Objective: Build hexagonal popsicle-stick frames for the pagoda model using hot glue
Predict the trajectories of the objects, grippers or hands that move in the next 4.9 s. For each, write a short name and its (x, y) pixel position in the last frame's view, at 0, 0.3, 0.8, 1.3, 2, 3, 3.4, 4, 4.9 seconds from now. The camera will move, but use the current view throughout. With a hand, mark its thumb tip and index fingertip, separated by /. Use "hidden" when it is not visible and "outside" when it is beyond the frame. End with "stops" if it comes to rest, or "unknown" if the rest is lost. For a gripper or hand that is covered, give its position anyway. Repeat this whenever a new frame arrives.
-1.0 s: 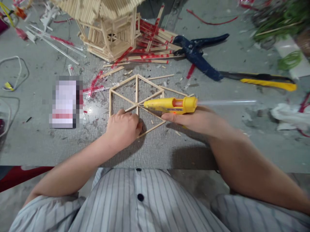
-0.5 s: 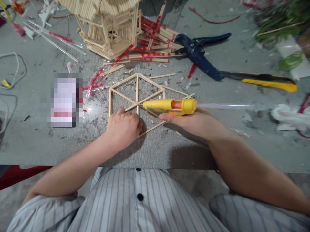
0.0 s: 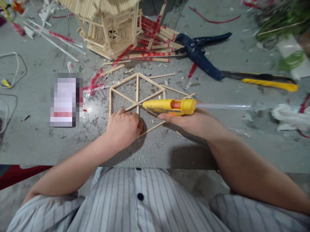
yellow hot glue gun: (173, 106) (173, 106) (172, 107) (174, 106) (178, 104) (185, 105) stops
right hand: (155, 117)/(157, 116) (155, 117)/(156, 115) (156, 117)/(159, 116) (157, 117)/(159, 116) (160, 114)/(162, 112) (168, 102)/(168, 113) (175, 113)/(169, 114) (164, 106)/(169, 113) (175, 113)/(169, 113)

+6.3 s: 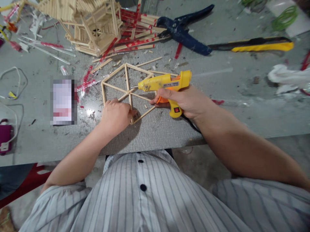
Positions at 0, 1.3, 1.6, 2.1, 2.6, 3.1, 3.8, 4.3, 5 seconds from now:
yellow hot glue gun: (169, 84) (168, 85) (168, 85) (168, 85) (168, 85) (168, 85) (178, 79) stops
left hand: (133, 111)/(127, 116) (122, 117)/(117, 121) (123, 117)/(117, 120) (124, 117)/(118, 121) (122, 118)/(117, 121) (118, 105)/(121, 107) (113, 117)/(112, 115) (114, 112)/(109, 116) (119, 114)/(114, 121)
right hand: (152, 91)/(157, 95) (150, 91)/(155, 95) (152, 91)/(155, 95) (151, 90)/(156, 96) (152, 90)/(156, 97) (157, 92)/(157, 99) (162, 87)/(165, 88) stops

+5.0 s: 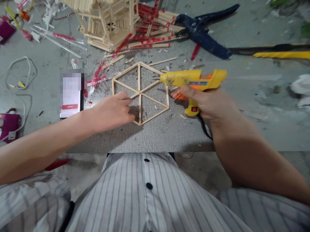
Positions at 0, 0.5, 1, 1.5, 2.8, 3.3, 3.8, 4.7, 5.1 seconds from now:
yellow hot glue gun: (195, 81) (197, 82) (189, 88) (188, 89) (187, 86) (191, 85) (194, 85) (232, 71) (252, 63)
left hand: (127, 112)/(121, 119) (124, 114)/(120, 121) (128, 120)/(124, 125) (127, 121)/(130, 123) (128, 124)/(139, 126) (131, 122)/(144, 122) (124, 102)/(127, 102) (96, 84)/(99, 89) (102, 92)/(99, 95)
right hand: (176, 89)/(178, 90) (175, 91)/(179, 92) (179, 92)/(172, 103) stops

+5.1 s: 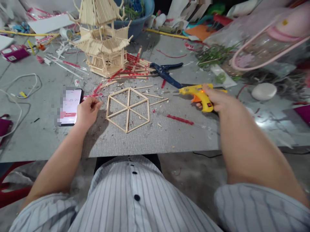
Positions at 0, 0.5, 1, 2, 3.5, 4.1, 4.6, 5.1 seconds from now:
red and clear plastic wrapper: hidden hidden hidden (116, 87) (117, 100) (100, 80) (77, 69) (92, 92)
left hand: (100, 104)/(97, 107) (100, 103)/(94, 110) (98, 103)/(97, 106) (99, 104)/(103, 98) (108, 92)/(109, 95) (97, 83)/(97, 79) (83, 68)/(82, 76) unknown
right hand: (200, 87)/(192, 97) (191, 90)/(197, 94) (133, 87)/(131, 89) (138, 87)/(136, 88) (157, 93)/(155, 92) (155, 94)/(154, 96) (151, 97)/(147, 99) (150, 99)/(147, 101)

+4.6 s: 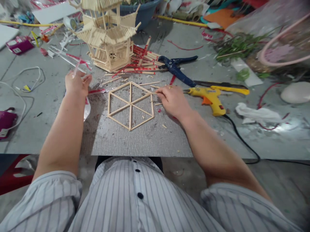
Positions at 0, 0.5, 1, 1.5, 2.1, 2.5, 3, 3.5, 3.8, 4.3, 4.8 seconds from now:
hexagonal stick frame: (131, 104) (131, 104) (131, 104) (131, 104) (131, 104) (131, 104) (131, 104) (133, 108) (133, 110) (141, 107) (134, 107)
red and clear plastic wrapper: (78, 62) (94, 87) (108, 110) (94, 115) (89, 99) (139, 100) (217, 102) (214, 113) stops
red and clear plastic wrapper: (97, 92) (97, 92) (99, 92) (101, 92) (86, 91) (122, 77) (176, 55) stops
short wooden stick: (153, 94) (152, 94) (147, 100) (147, 101) (146, 102) (145, 102) (142, 105) (141, 107) (142, 112) (149, 108) (136, 126)
right hand: (157, 94)/(152, 96) (156, 96)/(152, 98) (151, 101)/(149, 104) (151, 102)/(150, 105) (150, 102)/(149, 105) (149, 102)/(147, 106) (146, 104)/(143, 107) (146, 105)/(146, 109) (144, 110)/(145, 113) (149, 108)/(149, 110) (141, 125)/(142, 125)

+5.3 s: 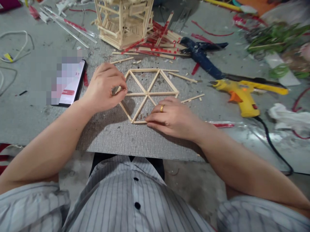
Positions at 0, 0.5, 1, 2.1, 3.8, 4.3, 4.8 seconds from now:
yellow hot glue gun: (237, 93) (237, 93) (237, 93) (237, 93) (236, 82) (257, 50) (177, 101)
short wooden stick: (143, 121) hidden hidden hidden (145, 103) (134, 91) (129, 87)
left hand: (126, 92)/(126, 93) (144, 118)/(137, 113) (143, 118)/(139, 119) (145, 117)/(138, 118) (139, 112)/(137, 113) (129, 104)/(129, 107) (126, 100)/(126, 102)
right hand: (147, 123)/(146, 123) (146, 122)/(144, 121) (176, 92)/(175, 93) unknown

